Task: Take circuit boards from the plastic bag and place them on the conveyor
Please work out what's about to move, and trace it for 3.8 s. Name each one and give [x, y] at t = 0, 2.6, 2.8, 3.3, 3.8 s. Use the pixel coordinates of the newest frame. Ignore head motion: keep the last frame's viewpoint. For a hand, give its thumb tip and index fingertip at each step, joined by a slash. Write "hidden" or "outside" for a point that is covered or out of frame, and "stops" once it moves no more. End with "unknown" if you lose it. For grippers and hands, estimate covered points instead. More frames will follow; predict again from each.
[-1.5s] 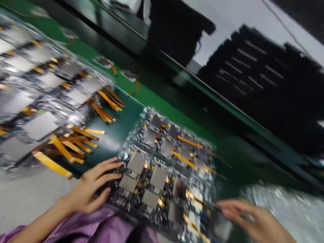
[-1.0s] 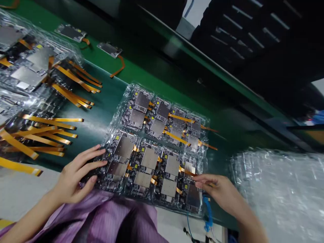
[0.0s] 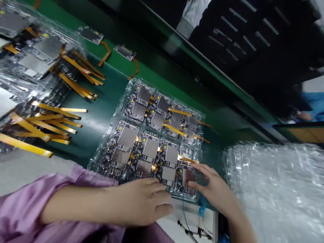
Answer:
circuit board with orange ribbon: [189, 180] hidden [206, 185] stops
circuit board with orange ribbon: [125, 52] [168, 69] [162, 70] [190, 75] [204, 162]
left hand: [159, 211]/[168, 209] [171, 62]/[170, 59] [165, 62]/[168, 53] [201, 66]/[192, 64] [202, 153]/[197, 152]
right hand: [192, 179]/[189, 166] [237, 162]/[234, 158] [234, 160]/[231, 157] stops

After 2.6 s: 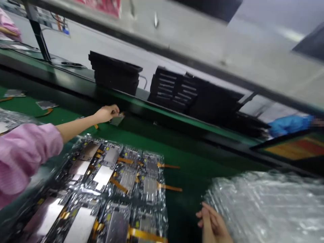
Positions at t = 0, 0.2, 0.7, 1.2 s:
circuit board with orange ribbon: [117, 120] [113, 121] [126, 121] [148, 222]
left hand: [117, 116]/[118, 114] [113, 116]/[115, 111] [128, 117]/[126, 116] [152, 205]/[150, 205]

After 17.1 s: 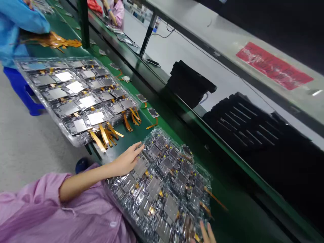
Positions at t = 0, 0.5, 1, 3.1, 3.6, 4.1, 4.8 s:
clear plastic tray: [159, 189] [158, 182] [158, 185] [159, 174] stops
circuit board with orange ribbon: [153, 113] [153, 113] [153, 113] [181, 140] [187, 129] [131, 138] [123, 176]
circuit board with orange ribbon: [186, 151] [186, 151] [186, 151] hidden [217, 172] [171, 176] [137, 164]
left hand: [137, 157]/[145, 145] [139, 155]/[147, 143] [136, 158]/[145, 145] [173, 141]/[180, 137] [183, 125]/[185, 122] [125, 125]/[133, 119] [128, 161]/[136, 161]

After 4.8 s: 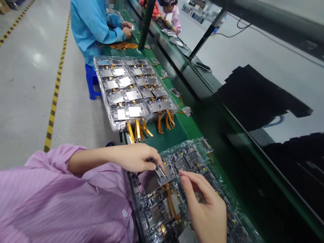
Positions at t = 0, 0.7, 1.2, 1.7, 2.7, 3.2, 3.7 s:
circuit board with orange ribbon: [205, 144] [205, 144] [205, 144] [205, 144] [233, 178] [231, 174] [225, 150]
left hand: [155, 167]/[164, 170] [148, 162]/[151, 157] [144, 167]/[151, 161] [152, 164]/[150, 163] [193, 151]/[199, 144] [192, 150]/[199, 144] [192, 148]/[199, 144]
right hand: [180, 176]/[176, 173] [161, 174]/[159, 184] [174, 183]/[181, 184] [239, 184]/[245, 190] [236, 188]/[239, 184] [229, 178]/[240, 186] [228, 170]/[228, 165]

